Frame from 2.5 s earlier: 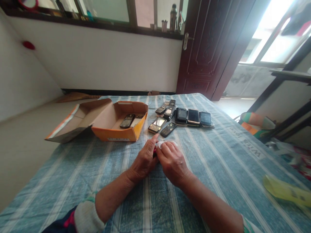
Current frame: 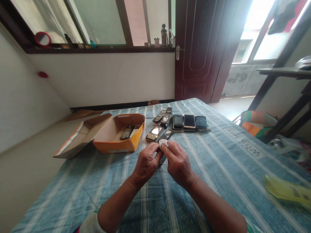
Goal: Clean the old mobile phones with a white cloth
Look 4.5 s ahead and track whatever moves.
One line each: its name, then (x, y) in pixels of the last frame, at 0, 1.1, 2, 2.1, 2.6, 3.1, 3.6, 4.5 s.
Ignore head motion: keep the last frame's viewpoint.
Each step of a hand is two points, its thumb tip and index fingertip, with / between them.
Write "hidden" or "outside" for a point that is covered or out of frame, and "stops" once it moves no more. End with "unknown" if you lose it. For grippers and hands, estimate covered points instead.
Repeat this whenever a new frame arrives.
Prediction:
pink mobile phone: (161, 157) (150, 160) (154, 156) (153, 160) (149, 164) (159, 160) (156, 161) (155, 161)
white cloth: (163, 143) (158, 154) (159, 148) (159, 150) (154, 155) (172, 146) (162, 149) (164, 149)
left hand: (163, 149)/(164, 151) (148, 159)/(150, 160) (157, 156)/(158, 156) (155, 159)/(156, 158) (154, 163)/(155, 164) (155, 163)/(155, 162) stops
right hand: (168, 152)/(159, 145) (163, 162)/(152, 156) (161, 157)/(156, 152) (160, 158)/(156, 154) (155, 163)/(152, 159) (177, 151)/(172, 151) (163, 157)/(158, 154) (165, 155)/(161, 155)

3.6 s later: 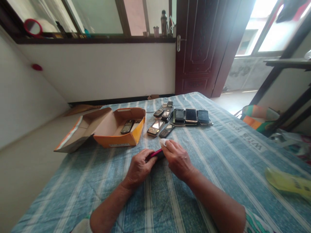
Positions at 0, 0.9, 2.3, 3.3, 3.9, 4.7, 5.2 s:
pink mobile phone: (157, 155) (157, 154) (159, 154) (159, 153) (159, 154) (158, 149) (159, 149)
white cloth: (164, 143) (165, 142) (177, 138) (175, 146) (175, 148) (165, 158) (165, 161)
right hand: (164, 151)/(159, 147) (166, 149)/(163, 149) (181, 142)/(174, 139) (176, 149)/(171, 147) (177, 148)/(173, 143) (165, 156)/(162, 147) (161, 157)/(160, 152)

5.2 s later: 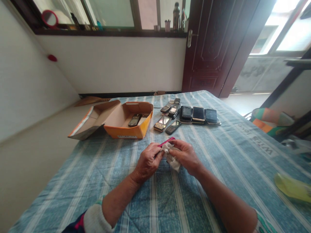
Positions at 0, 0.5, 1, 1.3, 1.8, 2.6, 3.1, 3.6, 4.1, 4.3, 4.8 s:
pink mobile phone: (166, 143) (160, 149) (165, 143) (166, 144) (168, 141) (169, 142) (166, 148) (167, 143) (164, 145) (164, 147) (162, 144)
white cloth: (171, 155) (171, 153) (168, 150) (167, 148) (165, 147) (167, 147) (177, 141) (166, 147) (167, 146) (171, 143) (166, 145)
left hand: (163, 151)/(166, 152) (162, 151)/(166, 150) (163, 152)/(166, 150) (164, 153)/(168, 152) (163, 153)/(168, 153) (164, 153)/(171, 150) (163, 152)/(168, 142) (162, 152)/(166, 142) stops
right hand: (167, 151)/(166, 145) (178, 158)/(170, 141) (167, 151)/(168, 143) (170, 148)/(167, 145) (168, 153)/(163, 151) (171, 148)/(169, 151) (183, 144)/(175, 144) (170, 148)/(169, 152) (171, 150)/(168, 153) (176, 147)/(172, 149) (171, 149)/(168, 151)

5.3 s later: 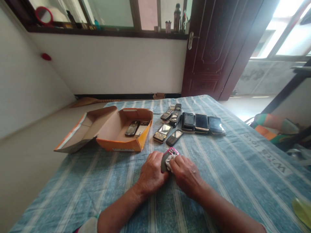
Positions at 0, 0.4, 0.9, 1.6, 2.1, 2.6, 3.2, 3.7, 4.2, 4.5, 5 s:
white cloth: (170, 162) (172, 159) (175, 154) (177, 151) (190, 143) (190, 144) (183, 149) (182, 150) (198, 142) stops
left hand: (165, 169)/(167, 163) (167, 167)/(169, 159) (167, 167)/(169, 155) (167, 167)/(168, 150) (161, 167)/(172, 151) (161, 155)/(162, 148) (165, 156)/(160, 146) (167, 157)/(161, 147) (164, 161)/(164, 151) (167, 168)/(167, 153) (167, 173)/(170, 154)
right hand: (174, 163)/(172, 169) (173, 160)/(174, 166) (175, 157)/(175, 160) (180, 153)/(176, 156) (195, 147)/(186, 142) (194, 146)/(186, 143) (182, 149)/(178, 148) (179, 151)/(178, 152) (196, 141)/(195, 141) stops

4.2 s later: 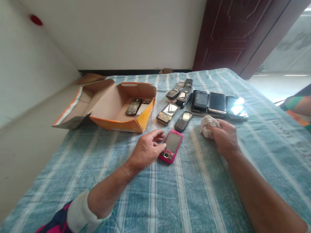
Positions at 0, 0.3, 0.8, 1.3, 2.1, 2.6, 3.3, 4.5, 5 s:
left hand: (166, 145)/(166, 134) (169, 153)/(170, 136) (169, 158)/(173, 138) (169, 158)/(174, 139) (169, 158)/(174, 140) (170, 156)/(174, 138) (169, 157)/(174, 140) (165, 155)/(173, 140) (162, 155)/(173, 139)

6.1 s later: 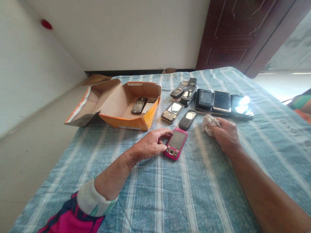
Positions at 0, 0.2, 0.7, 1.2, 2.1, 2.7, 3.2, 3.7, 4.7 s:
white cloth: (210, 124) (210, 124) (210, 124) (210, 124) (210, 124) (210, 124) (210, 124) (209, 124) (193, 128)
left hand: (166, 150)/(178, 137) (167, 149)/(178, 138) (166, 149)/(177, 137) (167, 149)/(178, 138) (172, 152)/(178, 138) (173, 151)/(178, 135) (174, 152)/(178, 135) (176, 152)/(178, 135) (177, 162)/(177, 134)
right hand: (207, 123)/(206, 124) (208, 123)/(206, 124) (207, 123)/(206, 124) (208, 123)/(206, 123) (207, 123)/(206, 124) (208, 123)/(206, 124) (207, 122)/(206, 125) (206, 122)/(205, 125) (196, 132)/(190, 130)

